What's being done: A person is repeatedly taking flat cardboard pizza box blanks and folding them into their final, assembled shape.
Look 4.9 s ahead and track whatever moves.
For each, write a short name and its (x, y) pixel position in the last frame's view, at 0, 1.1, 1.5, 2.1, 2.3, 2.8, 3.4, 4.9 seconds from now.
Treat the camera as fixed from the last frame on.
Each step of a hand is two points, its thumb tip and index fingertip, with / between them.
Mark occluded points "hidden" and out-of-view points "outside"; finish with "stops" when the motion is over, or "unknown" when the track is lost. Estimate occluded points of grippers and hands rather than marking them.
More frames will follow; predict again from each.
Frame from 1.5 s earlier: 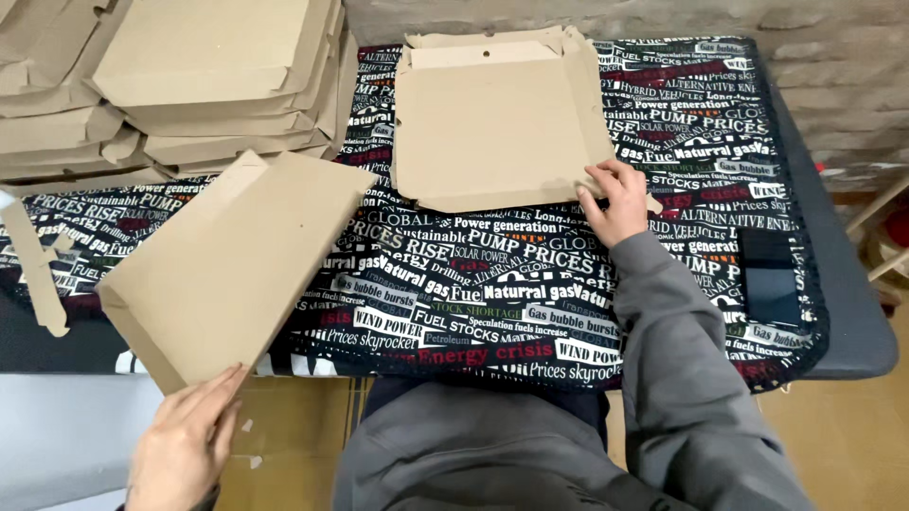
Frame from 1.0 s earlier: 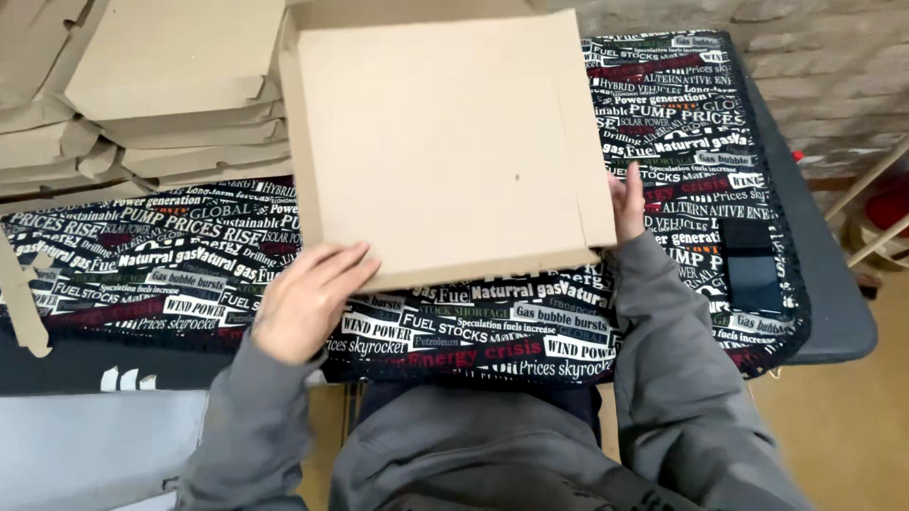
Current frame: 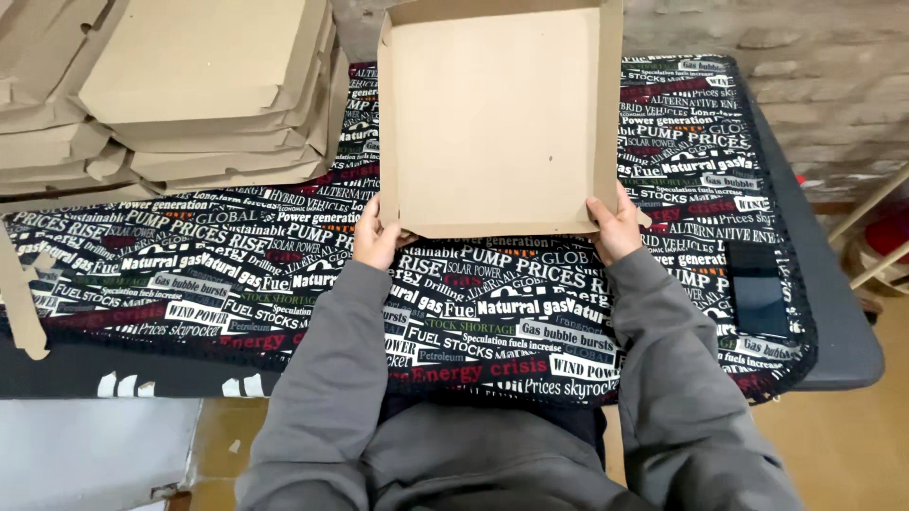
brown cardboard pizza box lid: (500, 119) (461, 237) (465, 240) (462, 206) (463, 203) (458, 213) (461, 206) (447, 243)
left hand: (401, 227)/(388, 187) (324, 207)/(330, 202) (320, 195)/(320, 212) (322, 196)/(321, 196) (325, 194)/(317, 184) (326, 204)/(318, 188) (324, 197)/(305, 192) (316, 230)/(317, 232)
right hand: (590, 197)/(603, 171) (574, 224)/(570, 202) (568, 227)/(564, 217) (577, 211)/(573, 206) (576, 211)/(573, 210) (571, 214)/(570, 209) (577, 210)/(574, 205) (549, 246)/(540, 213)

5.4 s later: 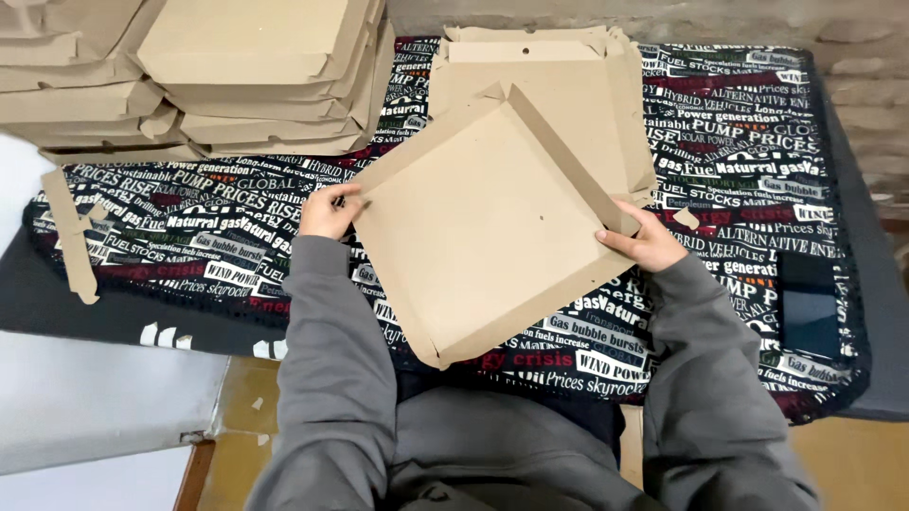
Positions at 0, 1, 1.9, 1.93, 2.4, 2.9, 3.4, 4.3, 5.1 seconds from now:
brown cardboard pizza box lid: (489, 227) (561, 100) (544, 99) stops
brown cardboard pizza box lid: (249, 28) (249, 28) (249, 28) (249, 28) outside outside outside (431, 55) (511, 301)
brown cardboard pizza box base: hidden hidden hidden hidden (346, 54) (346, 37) (344, 21) (441, 78) (525, 183)
left hand: (357, 202)/(362, 189) (396, 216)/(391, 196) (471, 198)/(479, 176) (469, 195)/(473, 171) (351, 76)/(318, 6) (321, 72)/outside (311, 46)/outside (397, 155)/(400, 132) (385, 350)/(396, 325)
right hand: (596, 237)/(589, 200) (662, 142)/(684, 116) (622, 175)/(643, 149) (622, 177)/(643, 150) (635, 171)/(650, 150) (639, 165)/(649, 151) (639, 165)/(649, 152) (642, 168)/(655, 152) (656, 153)/(662, 139)

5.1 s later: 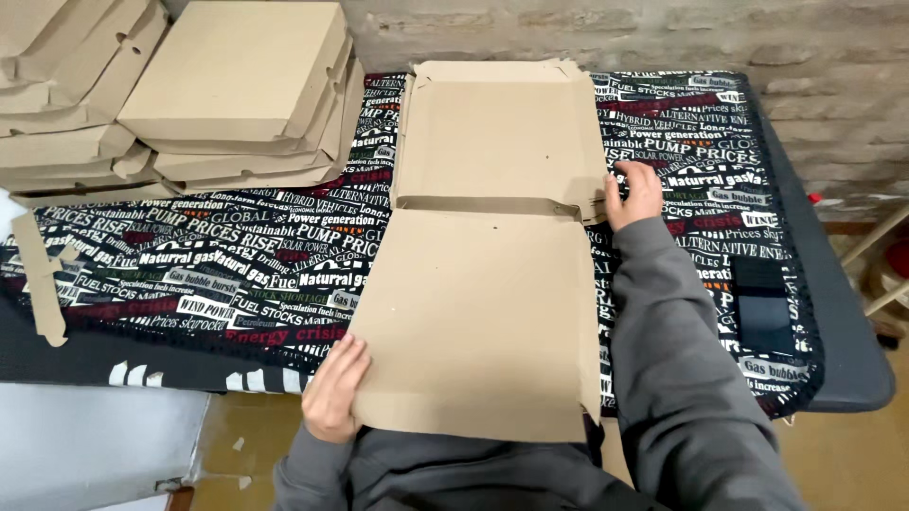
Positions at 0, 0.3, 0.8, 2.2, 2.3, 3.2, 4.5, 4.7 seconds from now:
brown cardboard pizza box lid: (480, 324) (262, 238) (231, 283) (226, 294) stops
brown cardboard pizza box base: (486, 210) (483, 307) (479, 305) (474, 265) (477, 271) (504, 343) (480, 152) (484, 131)
left hand: (357, 380)/(367, 354) (270, 362)/(246, 348) (205, 393)/(186, 388) (356, 375)/(361, 335) (348, 373)/(357, 334) (353, 284)/(368, 285) (386, 203)/(384, 188) (396, 178)/(390, 163)
right hand: (612, 176)/(616, 163) (570, 203)/(567, 199) (574, 213)/(564, 213) (572, 200)/(563, 178) (572, 199)/(563, 179) (561, 217)/(547, 196) (577, 194)/(590, 184) (586, 201)/(588, 184)

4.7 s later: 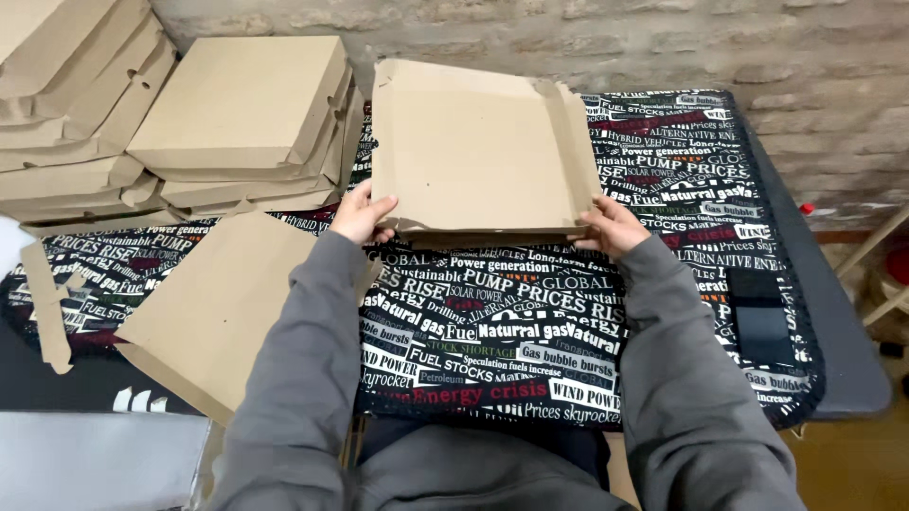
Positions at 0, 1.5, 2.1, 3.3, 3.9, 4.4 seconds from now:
brown cardboard pizza box lid: (227, 309) (227, 309) (238, 316) (200, 222) (486, 223) (495, 208)
brown cardboard pizza box base: (480, 150) (494, 163) (493, 163) (493, 163) (493, 163) hidden
left hand: (397, 197)/(391, 183) (461, 256)/(455, 219) (267, 432)/(273, 384) (177, 451)/(189, 434) (391, 296)/(398, 287) (404, 286)/(413, 260)
right hand: (582, 215)/(583, 198) (576, 211)/(582, 187) (567, 222)/(579, 202) (542, 224)/(524, 219) (564, 215)/(566, 181) (568, 207)/(573, 174)

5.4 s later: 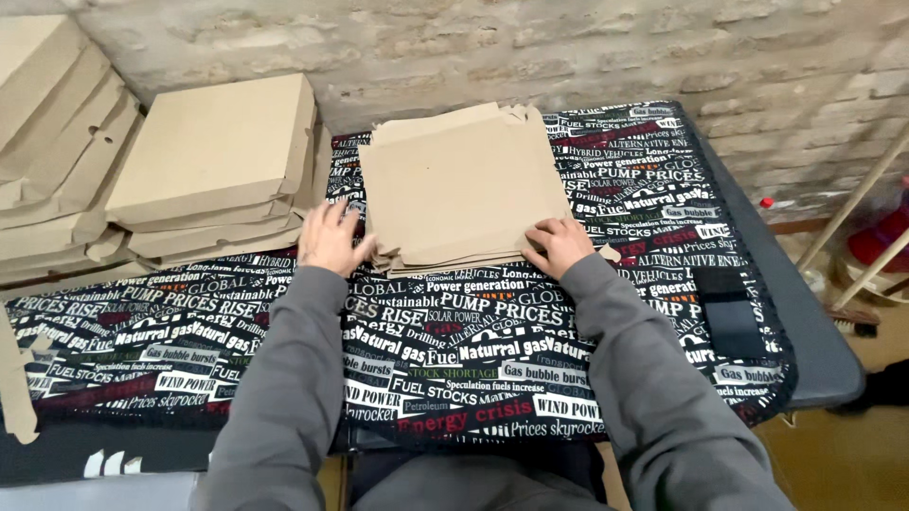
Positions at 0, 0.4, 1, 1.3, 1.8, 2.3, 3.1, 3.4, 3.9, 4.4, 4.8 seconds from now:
cardboard pizza box base with hole: (213, 149) (206, 145) (202, 146) (203, 127) (378, 207) (461, 308) (176, 314) (140, 370) (193, 377) stops
brown cardboard pizza box lid: hidden hidden hidden hidden (497, 170) (479, 256) (460, 341) (461, 340) (462, 338) (461, 330) (434, 198)
left hand: (373, 234)/(356, 212) (290, 184)/(265, 160) (248, 176)/(246, 149) (238, 160)/(239, 146) (327, 325)/(328, 310) (401, 430)/(386, 387) (235, 463)/(256, 461) outside/(209, 489) (370, 470)/(353, 458) (368, 440)/(370, 420) (352, 303)/(353, 298)
right hand: (523, 251)/(526, 234) (523, 254)/(526, 233) (512, 256)/(531, 238) (512, 253)/(528, 233) (539, 230)/(535, 213) (538, 227)/(534, 216) (526, 249)/(521, 226) (536, 249)/(522, 229) (531, 244)/(525, 238) (541, 226)/(536, 229) (574, 191)/(543, 194)

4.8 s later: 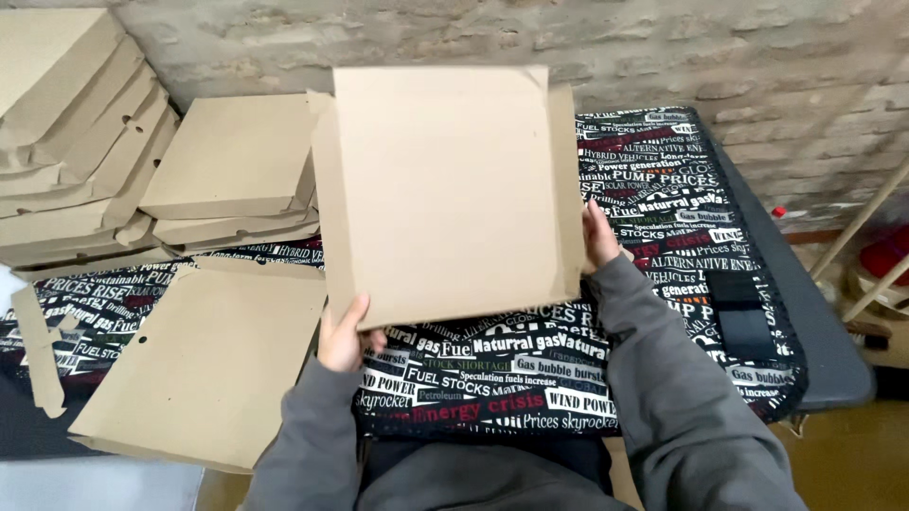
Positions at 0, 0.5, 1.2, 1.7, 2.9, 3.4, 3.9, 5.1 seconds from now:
cardboard pizza box base with hole: (206, 362) (206, 362) (206, 362) (209, 358) (445, 180) (483, 172) (474, 167) (453, 170)
brown cardboard pizza box lid: (447, 196) (457, 166) (479, 180) (480, 186) hidden hidden hidden hidden
left hand: (364, 295)/(365, 291) (390, 240)/(389, 235) (418, 216)/(385, 197) (364, 338)/(336, 303) (378, 306)/(376, 307) (406, 266)/(368, 224) (388, 275)/(381, 253) (378, 249)/(376, 242)
right hand: (586, 194)/(555, 195) (566, 215)/(563, 206) (574, 218)/(568, 197) (552, 239)/(563, 217) (562, 212)/(541, 204) (571, 216)/(576, 195) (554, 219)/(563, 192) (553, 247)/(550, 190)

